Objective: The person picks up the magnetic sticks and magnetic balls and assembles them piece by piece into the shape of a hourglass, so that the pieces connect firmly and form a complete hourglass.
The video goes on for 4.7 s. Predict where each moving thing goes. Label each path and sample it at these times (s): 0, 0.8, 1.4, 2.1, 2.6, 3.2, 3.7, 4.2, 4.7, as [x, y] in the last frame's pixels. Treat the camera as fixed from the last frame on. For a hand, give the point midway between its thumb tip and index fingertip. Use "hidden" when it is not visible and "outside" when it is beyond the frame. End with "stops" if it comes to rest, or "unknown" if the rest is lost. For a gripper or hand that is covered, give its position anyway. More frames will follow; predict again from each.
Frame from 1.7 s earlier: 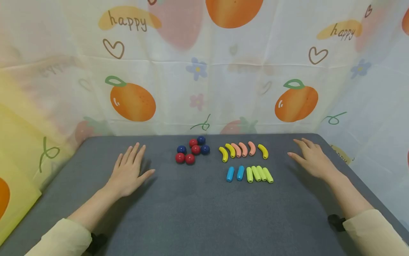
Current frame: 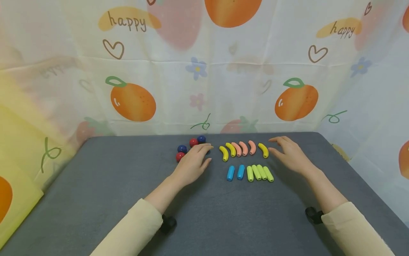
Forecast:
yellow curved magnetic stick: [225, 152] [226, 156] [224, 159] [227, 159] [217, 161] [180, 176] [177, 191] [179, 194] [179, 194]
left hand: [208, 153] [223, 155] [222, 158] [223, 159] [221, 158] [183, 169] [180, 183] [180, 186] [179, 187]

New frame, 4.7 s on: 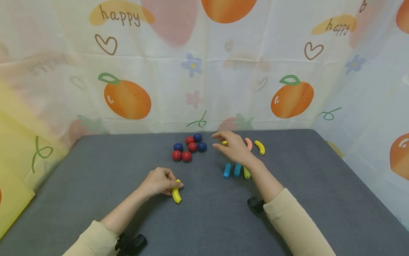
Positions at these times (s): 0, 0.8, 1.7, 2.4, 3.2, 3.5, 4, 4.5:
yellow curved magnetic stick: [176, 193] [175, 194] [175, 194] [175, 194] [177, 195] [177, 196] [181, 201] [184, 205]
red magnetic ball: [187, 156] [186, 157] [188, 162] [187, 174] [184, 178] [184, 178] [181, 183] [181, 187]
left hand: [176, 186] [176, 185] [176, 185] [177, 185] [180, 178] [182, 176] [180, 180] [181, 184]
right hand: [209, 141] [181, 151] [181, 162] [181, 175] [179, 179] [180, 178] [190, 163] [218, 140]

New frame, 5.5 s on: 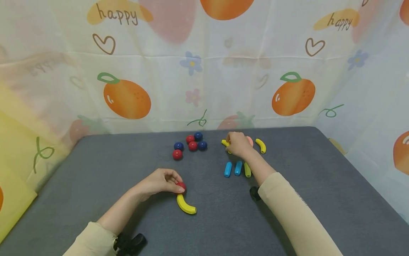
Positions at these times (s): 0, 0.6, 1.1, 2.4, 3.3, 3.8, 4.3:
yellow curved magnetic stick: [184, 206] [184, 206] [184, 206] [185, 212] [195, 209] [196, 216] [196, 217]
red magnetic ball: [181, 188] [181, 188] [181, 188] [178, 194] [178, 204] [178, 210] [178, 211]
yellow curved magnetic stick: [228, 145] [225, 148] [209, 154] [185, 179] [175, 187] [174, 193] [174, 194]
left hand: [180, 187] [180, 187] [180, 187] [184, 180] [179, 178] [179, 184] [178, 185]
right hand: [223, 145] [224, 148] [204, 154] [184, 177] [193, 161] [190, 153] [174, 154]

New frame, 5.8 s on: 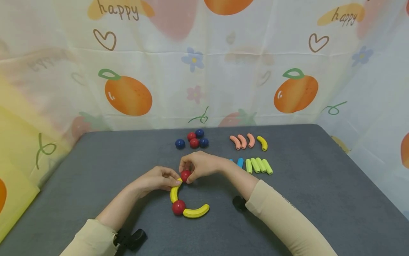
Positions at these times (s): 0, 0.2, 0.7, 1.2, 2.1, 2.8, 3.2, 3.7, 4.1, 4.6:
yellow curved magnetic stick: [197, 213] [197, 214] [206, 212] [213, 209] [214, 208] [214, 210] [214, 210] [214, 210] [218, 209] [222, 203]
red magnetic ball: [179, 208] [179, 209] [187, 212] [195, 217] [197, 216] [195, 217] [195, 217] [195, 217] [202, 219] [209, 218]
yellow curved magnetic stick: [174, 191] [174, 191] [176, 198] [179, 206] [181, 207] [180, 208] [180, 208] [180, 208] [184, 212] [190, 217]
red magnetic ball: [186, 176] [185, 176] [184, 181] [181, 187] [181, 187] [182, 188] [182, 187] [182, 188] [182, 193] [182, 199]
pink curved magnetic stick: [236, 142] [236, 142] [236, 142] [236, 141] [235, 141] [226, 143] [205, 164] [193, 178] [189, 181] [189, 181]
left hand: [178, 180] [180, 176] [182, 177] [181, 185] [181, 188] [181, 188] [181, 188] [181, 189] [187, 180] [187, 183]
right hand: [181, 177] [180, 178] [183, 175] [204, 152] [228, 138] [219, 143] [200, 164] [191, 178] [188, 180] [192, 174]

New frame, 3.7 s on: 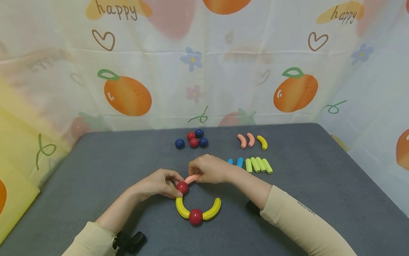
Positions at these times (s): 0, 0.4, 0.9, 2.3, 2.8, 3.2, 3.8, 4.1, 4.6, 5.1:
yellow curved magnetic stick: [214, 210] [218, 209] [222, 203] [222, 198] [216, 187] [213, 185] [215, 186] stops
red magnetic ball: [196, 217] [202, 219] [209, 218] [220, 215] [219, 202] stops
yellow curved magnetic stick: [181, 208] [184, 212] [190, 217] [201, 221] [205, 213] stops
red magnetic ball: [182, 188] [182, 193] [182, 199] [187, 208] stops
pink curved magnetic stick: [193, 178] [189, 181] [189, 181] [188, 189] stops
left hand: [181, 189] [187, 180] [187, 183] [188, 189] [191, 186] stops
right hand: [191, 178] [187, 180] [191, 174] [212, 190] [201, 182] [198, 181] [199, 181] [202, 179] [201, 171] [199, 140]

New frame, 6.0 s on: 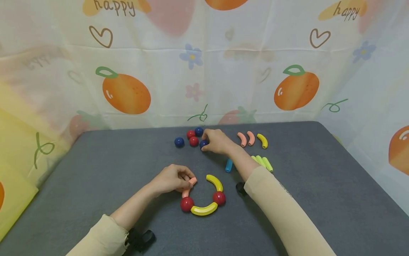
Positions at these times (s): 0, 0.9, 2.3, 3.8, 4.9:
red magnetic ball: [219, 198] [219, 198] [221, 197] [224, 185] [224, 182]
yellow curved magnetic stick: [204, 210] [204, 210] [208, 211] [224, 202] [225, 200]
red magnetic ball: [187, 205] [187, 205] [189, 207] [208, 211] [210, 210]
pink curved magnetic stick: [188, 186] [187, 187] [187, 189] [193, 202] [194, 203]
dark blue magnetic ball: [204, 144] [199, 174] [200, 177] [194, 183] [193, 183]
light blue straight magnetic stick: [229, 165] hidden hidden [224, 164] [195, 176]
right hand: [197, 144] [194, 176] [208, 171] [217, 165] [190, 174]

